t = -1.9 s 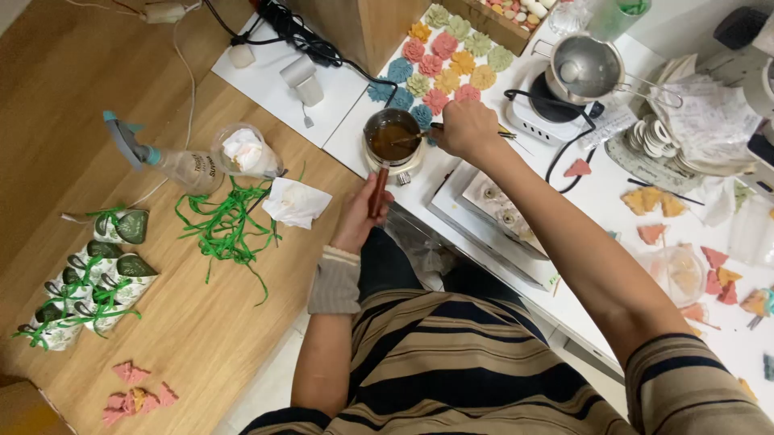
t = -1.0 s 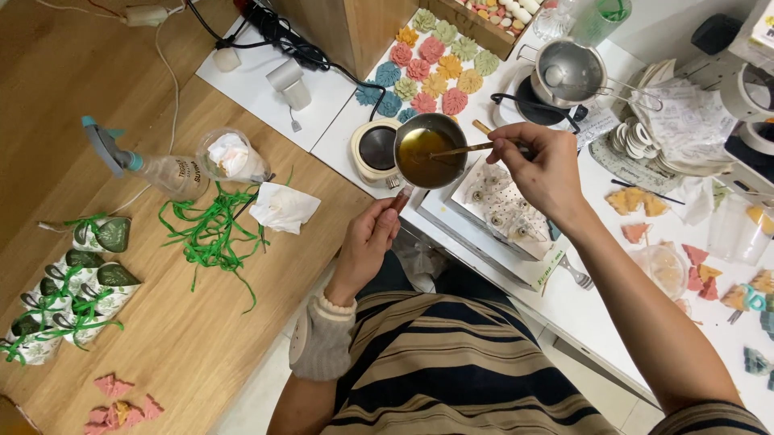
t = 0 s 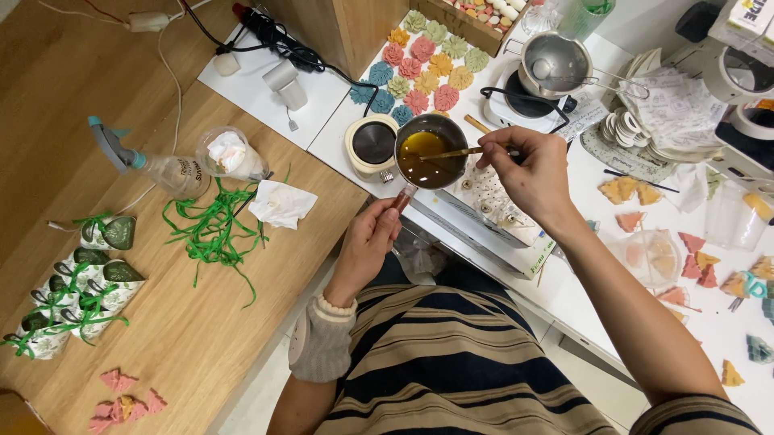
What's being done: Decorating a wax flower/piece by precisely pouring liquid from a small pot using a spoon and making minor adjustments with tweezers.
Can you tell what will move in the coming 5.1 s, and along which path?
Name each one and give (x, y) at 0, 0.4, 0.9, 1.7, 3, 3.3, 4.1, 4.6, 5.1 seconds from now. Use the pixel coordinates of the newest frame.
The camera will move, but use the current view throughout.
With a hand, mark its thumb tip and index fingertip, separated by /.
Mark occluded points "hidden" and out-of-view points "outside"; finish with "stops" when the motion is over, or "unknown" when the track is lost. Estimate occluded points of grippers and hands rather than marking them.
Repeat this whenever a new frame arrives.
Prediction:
long gold spoon: (455, 153) (454, 161) (466, 164) (463, 169) (470, 160) (469, 177) (466, 177) (459, 178) (460, 184)
black tweezers: (514, 153) (519, 161) (534, 174) (531, 174) (530, 167) (523, 182) (529, 176) (541, 169) (545, 186)
right hand: (489, 144)/(482, 144) (491, 153)/(483, 151) (505, 162)/(499, 159) (495, 166)/(487, 161) (500, 156)/(493, 154) (491, 173)/(486, 174) (496, 171)/(490, 171) (504, 170)/(495, 171) (509, 179)/(497, 179)

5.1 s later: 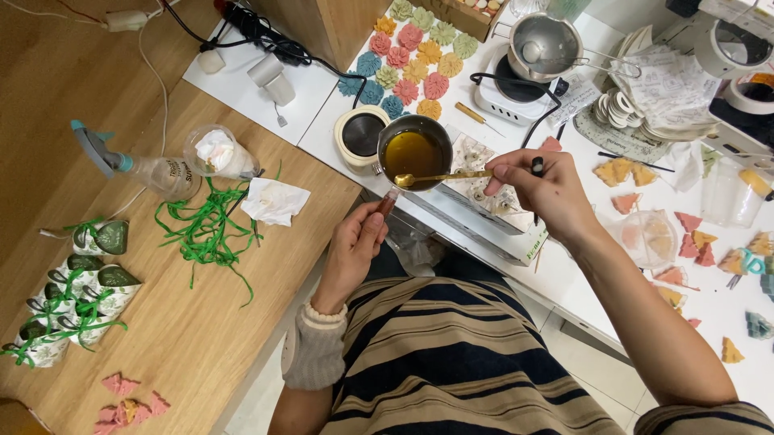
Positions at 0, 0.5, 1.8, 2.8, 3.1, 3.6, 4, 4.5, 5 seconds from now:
small steel pot with wooden handle: (415, 152) (413, 153) (450, 151) (486, 148) (544, 149) (561, 146) (580, 145) (608, 143) (587, 172)
long gold spoon: (450, 176) (447, 170) hidden (523, 159) (589, 166) (597, 172) (619, 171) (653, 169) (603, 193)
black tweezers: (536, 175) (528, 183) (488, 164) (542, 174) (736, 199) outside outside outside (710, 204)
left hand: (379, 214)/(395, 210) (377, 214)/(392, 213) (405, 208)/(419, 204) (437, 204)/(448, 204) (484, 196)/(494, 199) (501, 186)/(506, 187) unknown
right hand: (500, 169)/(487, 169) (499, 161)/(488, 163) (496, 155)/(488, 158) (561, 168)/(551, 160) outside/(764, 197) outside outside outside (710, 209)/(721, 196)

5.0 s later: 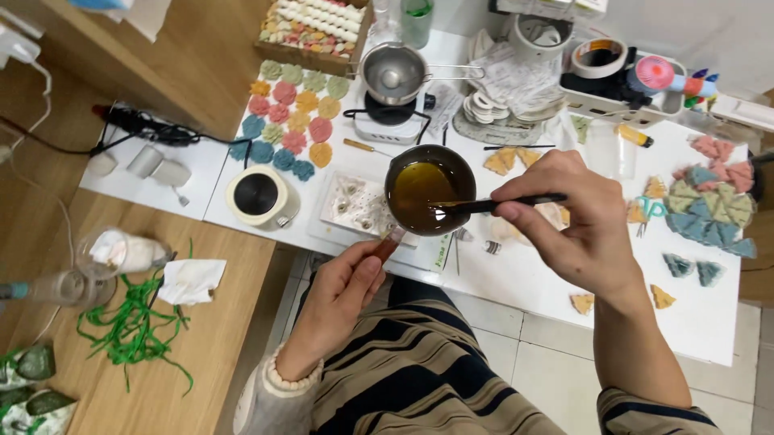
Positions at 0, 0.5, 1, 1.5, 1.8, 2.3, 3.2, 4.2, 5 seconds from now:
small steel pot with wooden handle: (431, 190) (382, 218) (377, 216) (362, 204) (356, 203) (356, 209) (364, 209) (360, 208) (357, 207)
long gold spoon: (450, 204) (434, 225) (417, 246) (399, 228) (388, 224) (403, 216) (396, 219) (410, 208) (380, 219)
black tweezers: (498, 204) (454, 207) (413, 209) (480, 171) (443, 221) (454, 214) (461, 214) (474, 196) (440, 200)
left hand: (374, 258)/(390, 249) (335, 288)/(357, 278) (331, 285)/(352, 275) (322, 273)/(345, 266) (320, 271)/(341, 262) (321, 276)/(338, 262) (324, 276)/(340, 262) (321, 273)/(336, 262) (318, 274)/(336, 261)
right hand: (501, 208)/(503, 195) (389, 257)/(381, 241) (420, 213)/(416, 204) (481, 163)/(471, 167) (405, 225)/(427, 225) (427, 220)/(445, 220) (426, 220)/(442, 226) (442, 202)/(459, 205) (415, 211)/(426, 226)

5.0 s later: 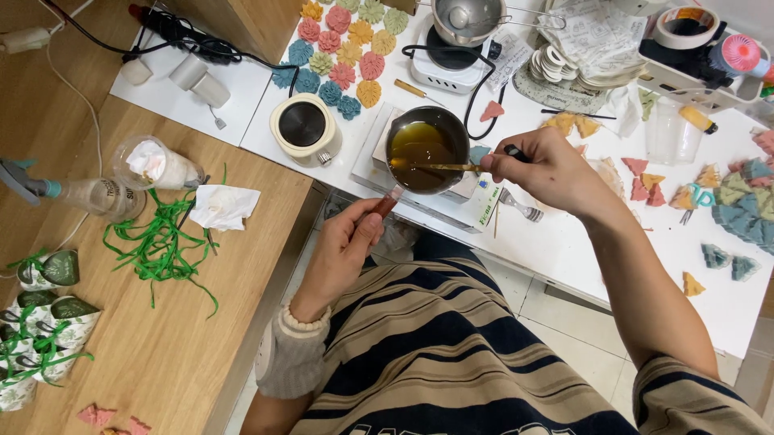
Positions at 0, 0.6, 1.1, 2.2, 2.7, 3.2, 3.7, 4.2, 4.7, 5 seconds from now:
small steel pot with wooden handle: (427, 150) (419, 151) (397, 146) (341, 130) (287, 137) (304, 124) (313, 120) (295, 117) stops
long gold spoon: (445, 167) (431, 178) (415, 171) (364, 158) (299, 164) (299, 151) (307, 147) stops
black tweezers: (515, 153) (493, 184) (472, 174) (426, 176) (340, 167) (338, 167) (339, 164) (339, 164) (341, 166) hidden
left hand: (379, 214)/(393, 205) (373, 212)/(389, 207) (362, 204)/(376, 203) (315, 193)/(333, 187) (271, 186)/(287, 186) (287, 168)/(302, 171) (289, 157)/(303, 164) (311, 164)/(331, 165) (316, 157)/(327, 166) (313, 158)/(326, 166)
right hand: (487, 162)/(492, 181) (466, 189)/(482, 195) (442, 172)/(456, 189) (403, 159)/(415, 178) (318, 168)/(332, 189) (319, 168)/(329, 188) (321, 161)/(330, 184) (324, 164)/(322, 179) (324, 164)/(331, 186) (327, 127)/(342, 145)

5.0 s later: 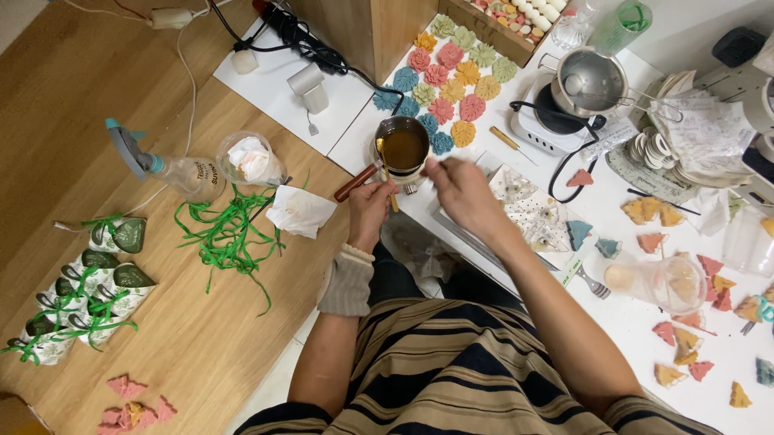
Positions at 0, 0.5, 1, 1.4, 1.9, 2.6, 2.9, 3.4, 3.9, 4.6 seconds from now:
long gold spoon: (387, 173) (383, 174) (381, 173) (381, 174) (384, 177) (353, 222) (323, 209) (299, 205) (277, 216) (394, 151)
black tweezers: hidden hidden hidden hidden hidden (275, 141) (269, 135) (427, 215) (393, 243) (423, 246)
left hand: (389, 180)/(399, 191) (389, 181)/(396, 192) (390, 182)/(397, 193) (391, 182)/(397, 195) (391, 183)/(397, 194) (369, 201)/(379, 207) (356, 202)/(366, 213) (328, 205)/(340, 213) (301, 226)/(312, 233) (375, 153)/(371, 154)
right hand: (429, 163)/(432, 180) (404, 164)/(402, 151) (392, 172)/(391, 157) (394, 174)/(389, 159) (396, 166)/(395, 158) (276, 139)/(273, 133) (271, 136)/(268, 129) (443, 213)/(433, 210) (406, 251)/(399, 249) (436, 255)/(427, 249)

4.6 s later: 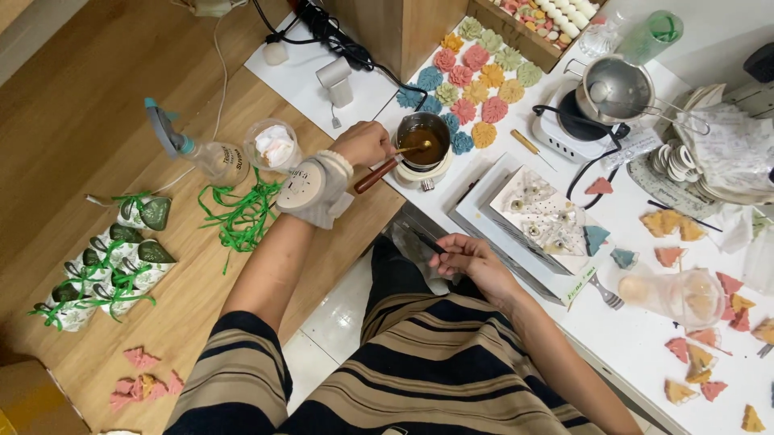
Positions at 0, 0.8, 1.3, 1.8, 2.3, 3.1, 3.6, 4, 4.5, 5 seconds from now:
long gold spoon: (408, 150) (386, 168) stops
black tweezers: (433, 247) (430, 235) (403, 232) (461, 221) (471, 231) (457, 237) (449, 243) (463, 254) (463, 237) (457, 226)
stained white tissue: (340, 203) (315, 199) (329, 212) (423, 164) (439, 188) (453, 184) (434, 188) (398, 180) (437, 178) (457, 178)
left hand: (391, 153)/(387, 155) (317, 208)/(321, 225) (317, 233)/(312, 212) (384, 208)/(405, 192) (431, 222)/(429, 192) (429, 219)/(436, 203) (411, 207)/(421, 193) (382, 196)/(390, 198) (418, 224)/(418, 188) (431, 212)/(439, 199)
right hand: (445, 256)/(437, 249) (444, 249)/(435, 242) (408, 242)/(407, 241) (466, 235)/(465, 219) (475, 240)/(486, 229) (456, 249)/(466, 235) (450, 254)/(455, 236) (459, 268)/(466, 247) (477, 239)/(458, 237) (470, 229)/(448, 236)

